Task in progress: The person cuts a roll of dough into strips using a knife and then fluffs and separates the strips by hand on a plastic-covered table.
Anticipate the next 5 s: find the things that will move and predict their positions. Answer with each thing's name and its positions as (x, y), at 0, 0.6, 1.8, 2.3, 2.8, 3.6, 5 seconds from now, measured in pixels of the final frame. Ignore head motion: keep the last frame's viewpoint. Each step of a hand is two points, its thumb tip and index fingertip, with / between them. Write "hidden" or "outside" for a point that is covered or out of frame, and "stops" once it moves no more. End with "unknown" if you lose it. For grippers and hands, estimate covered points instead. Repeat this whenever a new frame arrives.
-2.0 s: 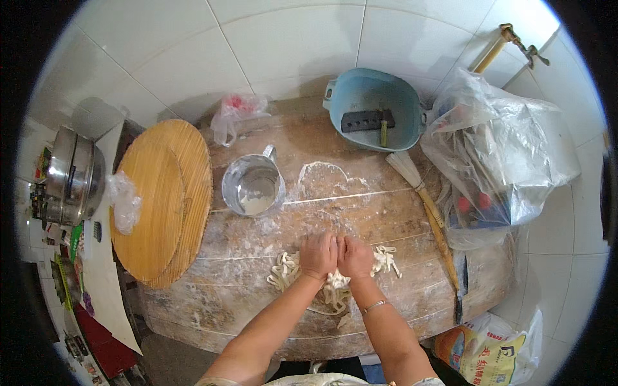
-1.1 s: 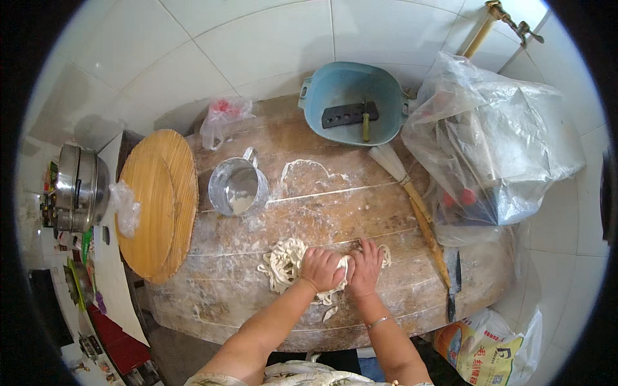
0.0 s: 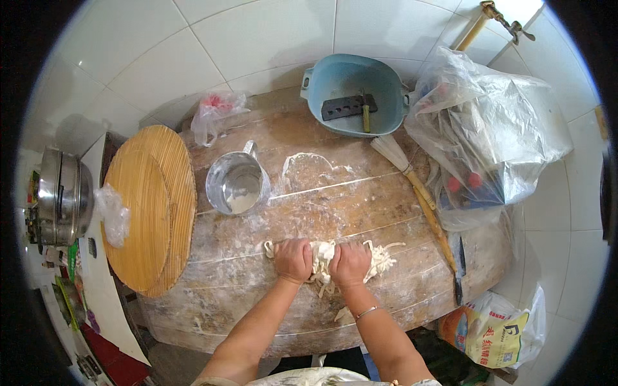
white dough: (326, 260) (334, 259) (324, 261) (309, 279) (317, 280) stops
left hand: (308, 246)/(307, 243) (307, 267)/(304, 265) (332, 228)/(327, 226) (311, 284)/(310, 267) (315, 262)/(314, 260) (329, 288)/(326, 272) (317, 272)/(314, 253)
right hand: (338, 246)/(340, 250) (359, 246)/(368, 231) (373, 259)/(371, 253) (315, 274)/(310, 267) (323, 273)/(321, 265) (317, 280)/(320, 268) (338, 263)/(336, 255)

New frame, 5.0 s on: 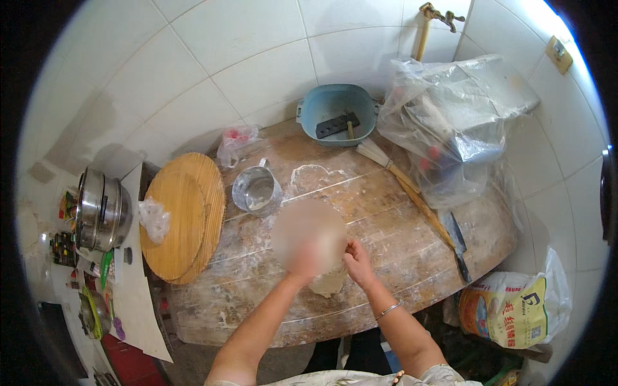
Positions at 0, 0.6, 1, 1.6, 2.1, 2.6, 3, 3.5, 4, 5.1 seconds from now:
white dough: (326, 265) (328, 260) (329, 252) (335, 272) (329, 259) (330, 270) (330, 263) (326, 263) (340, 266) (346, 263)
left hand: (325, 259)/(322, 244) (334, 264)/(329, 252) (323, 220)/(321, 224) (330, 270)/(328, 260) (325, 222)/(323, 219) (324, 269)/(321, 256) (337, 252)/(333, 245) (317, 236)/(323, 238) (321, 255)/(320, 245) (348, 251)/(346, 247)
right hand: (342, 250)/(341, 245) (330, 262)/(333, 251) (326, 220)/(330, 224) (323, 270)/(326, 263) (331, 227)/(333, 230) (320, 266)/(326, 260) (332, 252)/(336, 247) (328, 235)/(335, 239) (326, 258)/(330, 258) (357, 252)/(357, 250)

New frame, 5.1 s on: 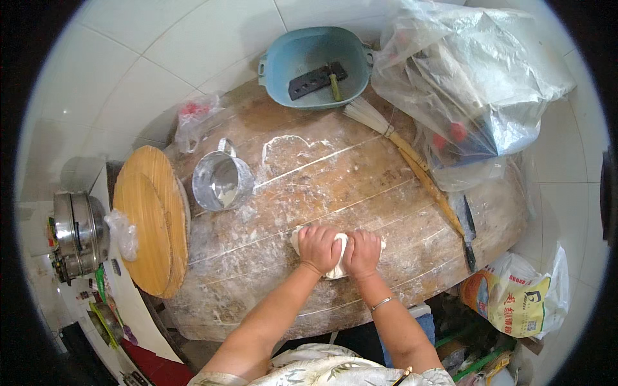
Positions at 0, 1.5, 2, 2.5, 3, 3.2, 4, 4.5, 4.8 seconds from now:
white dough: (338, 252) (291, 136) (300, 187) (320, 196) (325, 207) (325, 218) (324, 246) (323, 214) (326, 233)
left hand: (339, 239)/(337, 233) (284, 214)/(275, 200) (281, 203)/(274, 189) (312, 181)/(302, 166) (320, 219)/(301, 205) (317, 216)/(299, 203) (336, 261)/(332, 247) (335, 183)/(331, 182) (336, 206)/(330, 205)
right hand: (350, 238)/(351, 235) (276, 130)/(280, 117) (292, 184)/(297, 178) (321, 165)/(322, 153) (325, 170)/(334, 160) (319, 181)/(323, 174) (330, 253)/(334, 233) (335, 189)/(335, 181) (360, 198)/(338, 207)

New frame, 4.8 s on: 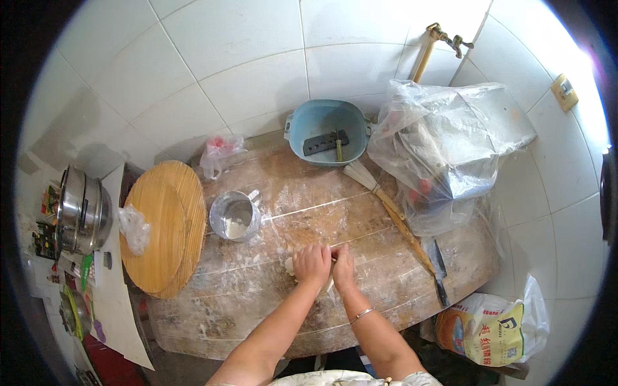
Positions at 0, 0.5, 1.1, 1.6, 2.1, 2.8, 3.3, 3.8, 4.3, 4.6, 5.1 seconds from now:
white dough: (315, 270) (313, 265) (313, 292) (303, 288) (302, 286) (310, 286) (312, 297) (317, 272) (313, 278) (306, 298) (300, 291)
left hand: (326, 248)/(320, 248) (327, 245)/(320, 242) (308, 263)/(308, 266) (296, 282)/(292, 277) (292, 257)/(293, 258) (302, 260)/(302, 258) (307, 302)/(299, 285) (289, 251)/(283, 244) (298, 272)/(291, 269) (297, 266)/(303, 268) (303, 287)/(296, 275)
right hand: (346, 244)/(327, 251) (372, 228)/(357, 235) (307, 257)/(308, 256) (295, 280)/(297, 274) (305, 256)/(307, 260) (311, 255)/(314, 258) (300, 291)/(304, 285) (296, 245)/(299, 246) (324, 251)/(332, 251) (306, 277)/(311, 274) (299, 284)/(302, 273)

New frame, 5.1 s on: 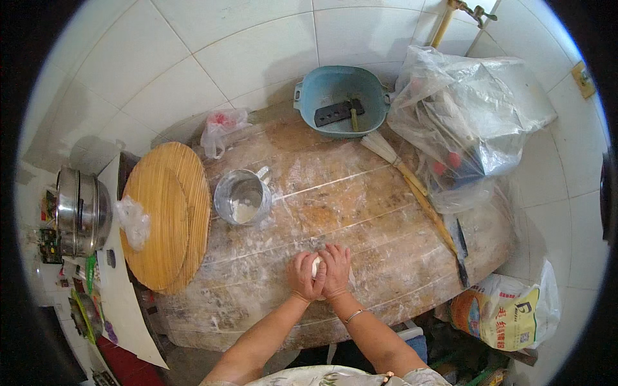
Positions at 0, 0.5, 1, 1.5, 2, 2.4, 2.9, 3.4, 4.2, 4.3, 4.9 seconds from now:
white dough: (320, 271) (320, 262) (314, 280) (317, 261) (316, 263) (311, 282) (309, 267) (312, 291) (313, 275) (318, 286) (309, 258)
left hand: (323, 266)/(316, 254) (306, 230)/(313, 234) (318, 281)/(309, 264) (300, 227)/(299, 237) (310, 251)/(299, 246) (307, 284)/(301, 274) (299, 242)/(300, 246) (324, 304)/(313, 282) (295, 258)/(294, 246) (307, 280)/(302, 265) (295, 235)/(290, 230)
right hand: (319, 263)/(321, 251) (321, 232)/(321, 230) (310, 272)/(312, 269) (311, 219)/(313, 225) (325, 247)/(325, 249) (314, 278)/(313, 269) (311, 232)/(315, 239) (309, 293)/(313, 278) (295, 262)/(303, 258) (302, 280)/(308, 274) (298, 228)/(302, 227)

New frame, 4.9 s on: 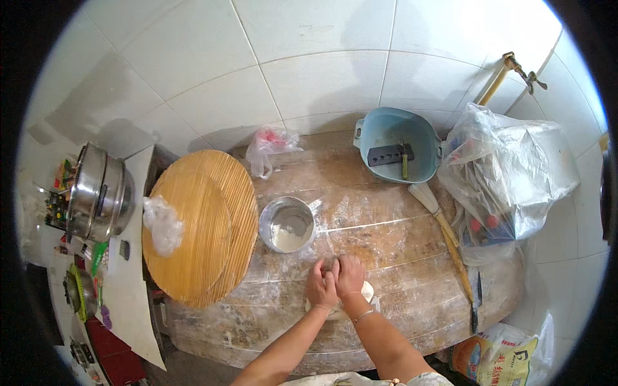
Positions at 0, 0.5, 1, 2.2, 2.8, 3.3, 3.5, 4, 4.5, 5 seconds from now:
white dough: (343, 292) (346, 305) (345, 348) (346, 327) (347, 312) (350, 318) (349, 317) (348, 306) (342, 322) (353, 321)
left hand: (334, 269)/(328, 262) (336, 288)/(329, 286) (343, 353)/(342, 341) (348, 335)/(344, 316) (348, 281)/(343, 279) (352, 312)/(351, 303) (352, 296)/(352, 290) (337, 297)/(332, 294) (322, 300)/(326, 300) (358, 324)/(353, 313)
right hand: (338, 262)/(341, 262) (365, 280)/(366, 284) (342, 352)/(343, 339) (337, 323)/(343, 310) (347, 284)/(349, 285) (353, 315)/(356, 304) (357, 301)/(361, 291) (382, 305)/(376, 310) (362, 296)/(354, 300) (354, 319)/(357, 311)

